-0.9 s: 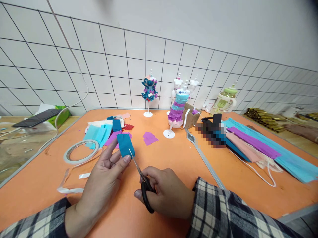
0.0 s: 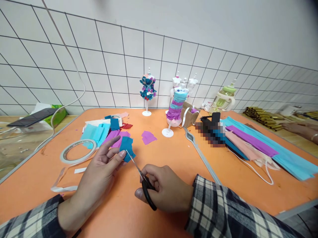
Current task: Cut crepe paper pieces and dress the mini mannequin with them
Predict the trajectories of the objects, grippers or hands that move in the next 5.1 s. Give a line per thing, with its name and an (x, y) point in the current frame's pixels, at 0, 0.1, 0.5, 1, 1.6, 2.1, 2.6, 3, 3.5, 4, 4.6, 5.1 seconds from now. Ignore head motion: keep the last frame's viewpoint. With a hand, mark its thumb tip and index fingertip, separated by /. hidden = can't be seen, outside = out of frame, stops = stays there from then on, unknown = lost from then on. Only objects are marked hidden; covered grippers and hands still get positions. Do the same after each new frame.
black-handled scissors: (143, 177) (143, 178) (142, 178) (142, 177) (142, 179) (142, 179) (143, 178) (140, 171) (145, 161) (150, 151) (143, 159) (144, 160)
teal crepe paper piece: (127, 148) (128, 154) (124, 149) (123, 147) (125, 149) (124, 147) (125, 147) (125, 148) (126, 152) (138, 145) (135, 151) (131, 150)
left hand: (126, 151)/(120, 136) (127, 151)/(120, 136) (125, 150)/(115, 134) (123, 150)/(111, 134) stops
right hand: (138, 195)/(143, 186) (138, 194)/(143, 187) (137, 195)/(142, 188) (135, 195)/(142, 189) (133, 200)/(141, 190) (134, 198)/(140, 189) (135, 192)/(137, 188) (137, 194)/(141, 176) (154, 172)/(146, 155) (154, 162)/(153, 143) (145, 178)/(144, 156) (143, 178)/(144, 156)

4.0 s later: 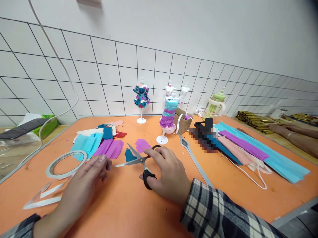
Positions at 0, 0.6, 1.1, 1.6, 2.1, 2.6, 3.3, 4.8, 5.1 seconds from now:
black-handled scissors: (143, 161) (135, 170) (136, 171) (135, 179) (148, 167) (150, 164) (150, 166) (135, 190) (136, 188)
teal crepe paper piece: (130, 155) (127, 161) (122, 161) (115, 162) (126, 181) (139, 175) (120, 167) (110, 158) (112, 159)
left hand: (108, 159)/(108, 170) (127, 193)/(142, 180) (114, 164)/(121, 160) (114, 156)/(114, 155) (128, 174)/(128, 166) (124, 174)/(137, 178) (124, 165)/(123, 162) (113, 158)/(109, 150) (114, 158)/(108, 150)
right hand: (147, 173)/(145, 152) (137, 190)/(136, 167) (135, 191)/(136, 167) (134, 203)/(136, 178) (136, 185)/(140, 166) (137, 180)/(142, 163) (137, 177)/(141, 173) (127, 202)/(130, 213) (126, 203)/(130, 209)

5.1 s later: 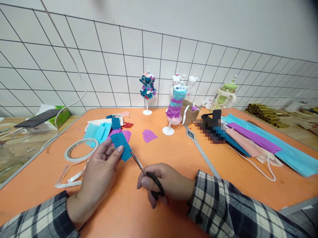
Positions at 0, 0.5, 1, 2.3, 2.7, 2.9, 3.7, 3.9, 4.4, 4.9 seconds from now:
black-handled scissors: (145, 173) (143, 174) (143, 175) (145, 171) (147, 168) (145, 173) (143, 173) (143, 173) (145, 166) (145, 169)
teal crepe paper piece: (121, 145) (122, 148) (121, 147) (124, 148) (120, 147) (121, 148) (126, 146) (128, 146) (132, 148) (126, 146)
left hand: (124, 145)/(118, 137) (124, 146)/(118, 139) (124, 146)/(118, 139) (128, 149)/(120, 133) (124, 148)/(112, 130) (123, 147)/(112, 131) (134, 153)/(114, 130) (135, 155)/(114, 130) (121, 143)/(126, 150) (131, 150)/(129, 142)
right hand: (137, 184)/(140, 190) (134, 186)/(139, 192) (137, 184)/(139, 191) (138, 181)/(141, 186) (139, 182)/(142, 184) (137, 187)/(141, 186) (136, 190)/(140, 184) (136, 191)/(141, 184) (139, 183)/(142, 178) (141, 185)/(143, 180)

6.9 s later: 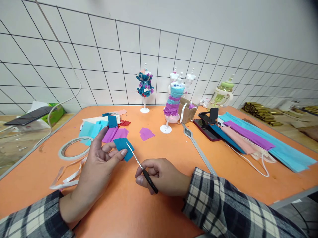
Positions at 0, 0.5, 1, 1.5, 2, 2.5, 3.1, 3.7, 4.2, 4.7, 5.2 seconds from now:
left hand: (128, 149)/(110, 127) (127, 149)/(107, 127) (127, 149)/(109, 128) (127, 150)/(108, 127) (127, 150)/(106, 126) (120, 143)/(119, 134) (126, 146)/(125, 146) (125, 147)/(122, 144) (125, 146)/(117, 136) (124, 146)/(115, 134) (124, 146)/(115, 132)

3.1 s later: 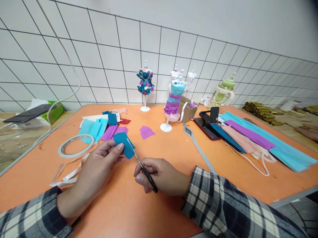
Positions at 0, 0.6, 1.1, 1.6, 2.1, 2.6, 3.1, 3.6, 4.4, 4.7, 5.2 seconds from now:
left hand: (125, 144)/(125, 144) (125, 145)/(122, 142) (124, 144)/(117, 134) (123, 144)/(114, 132) (123, 144)/(115, 130) (123, 143)/(115, 128) (125, 143)/(119, 129) (122, 142)/(124, 137) (129, 149)/(129, 146) (128, 149)/(125, 142) (126, 146)/(124, 135)
right hand: (133, 182)/(137, 179) (135, 179)/(137, 180) (135, 179)/(137, 180) (133, 179)/(137, 181) (132, 183)/(137, 182) (133, 181)/(139, 182) (134, 184)/(139, 183) (133, 181)/(137, 180) (134, 183)/(138, 181) (135, 185)/(137, 182) (133, 189)/(137, 181)

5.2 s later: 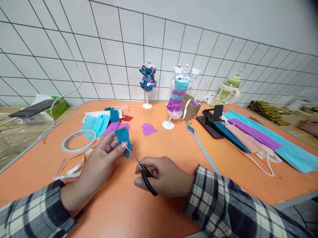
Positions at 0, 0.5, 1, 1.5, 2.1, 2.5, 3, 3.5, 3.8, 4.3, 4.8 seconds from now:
black-handled scissors: (141, 168) (144, 163) (144, 155) (160, 145) (160, 138) stops
teal crepe paper piece: (124, 141) (125, 142) (129, 143) (128, 145) (138, 165) (142, 165) (143, 157) (147, 161) (145, 160) stops
left hand: (128, 143)/(126, 131) (127, 140)/(120, 124) (127, 140)/(129, 141) (132, 144)/(130, 142) (142, 161)/(143, 160) (140, 164)/(148, 159) (146, 162)/(144, 159) (146, 162)/(146, 159) (144, 161)/(143, 158) (137, 162)/(143, 162) (147, 163)/(144, 168)
right hand: (135, 185)/(139, 177) (138, 180)/(143, 163) (142, 173)/(144, 151) (160, 156)/(162, 145) (148, 152)/(145, 157) (141, 169)/(145, 160) (147, 163)/(149, 159) (150, 159)/(148, 158) (150, 163)/(146, 151) (148, 162)/(149, 158) (148, 163)/(147, 158)

